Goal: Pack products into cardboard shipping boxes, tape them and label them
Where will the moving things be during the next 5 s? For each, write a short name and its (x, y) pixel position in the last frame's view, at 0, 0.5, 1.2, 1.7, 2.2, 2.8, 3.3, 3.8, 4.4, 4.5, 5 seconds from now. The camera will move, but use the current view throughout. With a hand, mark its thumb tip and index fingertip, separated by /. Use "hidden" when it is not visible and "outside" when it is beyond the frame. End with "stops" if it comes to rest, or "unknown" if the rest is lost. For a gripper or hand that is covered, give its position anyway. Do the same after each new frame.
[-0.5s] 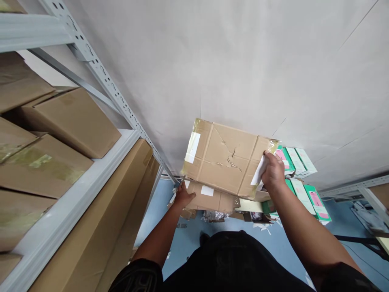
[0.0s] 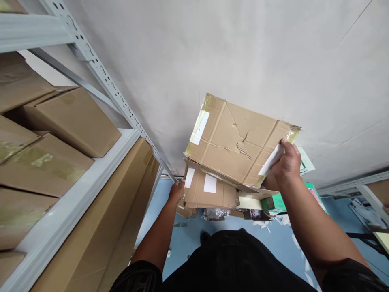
brown cardboard shipping box: (242, 144) (315, 151) outside outside outside outside outside outside outside outside outside
left hand: (184, 180)/(183, 182) (219, 167)/(215, 154) outside outside outside outside outside outside outside outside outside
right hand: (282, 141)/(284, 143) (376, 146)/(375, 135) outside unknown

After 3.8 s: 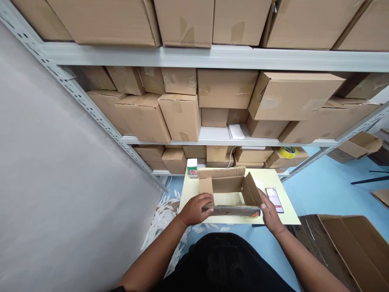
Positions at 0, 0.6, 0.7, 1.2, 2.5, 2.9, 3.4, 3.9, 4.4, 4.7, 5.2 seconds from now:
brown cardboard shipping box: (229, 193) (227, 191) (226, 191) (226, 193) (226, 194) (226, 193) (222, 196) (218, 196) (220, 199) stops
blue and orange tape dispenser: (256, 214) (256, 214) (256, 214) (256, 214) (256, 214) (256, 214) (256, 214) (256, 214) (253, 206) (258, 204) (250, 181)
left hand: (212, 209)/(215, 201) (216, 212)/(219, 210) (215, 212)/(217, 210) (205, 206)/(206, 202) (208, 189)/(209, 187) (207, 191)/(206, 182) (207, 190)/(206, 181) (202, 192)/(201, 184) (208, 193)/(211, 186) (215, 190)/(215, 183) (215, 191)/(215, 184)
right hand: (261, 204)/(255, 188) (251, 211)/(250, 190) (249, 209)/(247, 191) (246, 207)/(246, 195) (249, 197)/(249, 188) (248, 194)/(249, 185) (242, 196)/(244, 187) (240, 196)/(241, 186) (255, 206)/(257, 204) (261, 204)/(262, 204) (251, 185)/(247, 182)

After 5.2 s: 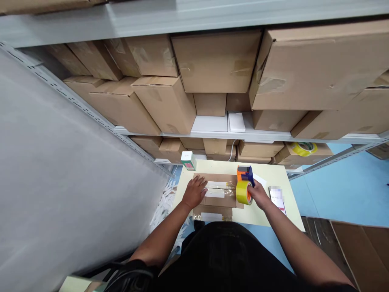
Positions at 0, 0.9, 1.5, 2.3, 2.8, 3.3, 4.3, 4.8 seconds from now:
blue and orange tape dispenser: (245, 184) (209, 182) (208, 188) (203, 187) (205, 187) (208, 183) (266, 192) (246, 193)
left hand: (206, 189)/(208, 182) (202, 194)/(206, 188) (203, 180)/(205, 185) (185, 183)/(185, 184) (194, 187)/(193, 186) (204, 192)/(202, 178) stops
right hand: (245, 189)/(243, 183) (223, 188)/(220, 174) (221, 190)/(215, 176) (217, 191)/(213, 178) (217, 192)/(214, 178) (217, 190)/(215, 175) (272, 198)/(268, 182) (252, 197)/(248, 184)

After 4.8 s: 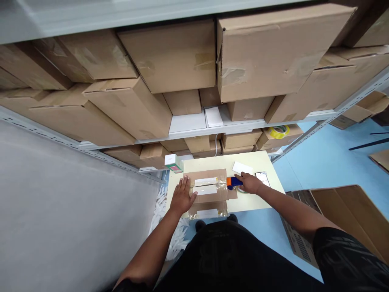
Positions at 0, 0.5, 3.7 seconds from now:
brown cardboard shipping box: (207, 192) (207, 192) (214, 182)
blue and orange tape dispenser: (235, 183) (248, 210) (250, 197)
left hand: (195, 192)/(190, 178) (195, 192)/(190, 178) (186, 186)/(186, 184)
right hand: (241, 186)/(236, 175) (248, 206)/(248, 206) (237, 183)/(236, 184)

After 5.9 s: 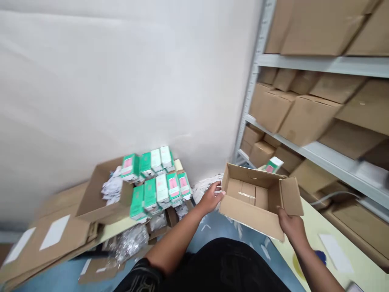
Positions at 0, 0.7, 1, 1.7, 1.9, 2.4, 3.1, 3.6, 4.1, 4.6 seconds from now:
brown cardboard shipping box: (257, 198) (193, 178) (181, 171) (166, 178) (161, 182) (162, 187) (164, 192) (156, 193) (156, 195) (165, 198)
crumpled white packing paper: hidden hidden hidden hidden hidden hidden hidden (86, 179) (99, 189) (161, 199)
left hand: (224, 194)/(223, 183) (128, 197)/(133, 193) (109, 197)/(112, 195) (113, 195)/(110, 188) (115, 193)/(115, 186) (109, 192)/(111, 187) (115, 195)/(115, 193) (75, 188)/(81, 184) (78, 195)/(87, 187) (127, 192)/(126, 174)
right hand: (278, 207)/(278, 211) (200, 181)/(207, 185) (188, 171)/(194, 174) (171, 176)/(177, 180) (164, 180)/(170, 184) (166, 187)/(173, 190) (169, 191)/(177, 194) (165, 191)/(171, 195) (165, 192)/(172, 194) (190, 200)/(195, 201)

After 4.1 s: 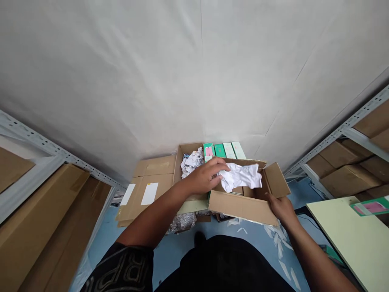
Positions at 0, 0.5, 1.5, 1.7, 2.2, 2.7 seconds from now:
brown cardboard shipping box: (246, 191) (279, 203) (353, 236) (380, 250) outside outside
crumpled white packing paper: (241, 177) (272, 201) (347, 231) (372, 245) outside outside
small green and white product box: (371, 208) (371, 208) (371, 208) (371, 208) (371, 208) (370, 194)
left hand: (221, 176)/(231, 171) (249, 185)/(248, 166) (321, 197)/(323, 198) (345, 207)/(348, 207) (381, 220)/(378, 217) outside
right hand: (266, 193)/(266, 196) (305, 215)/(300, 215) unknown

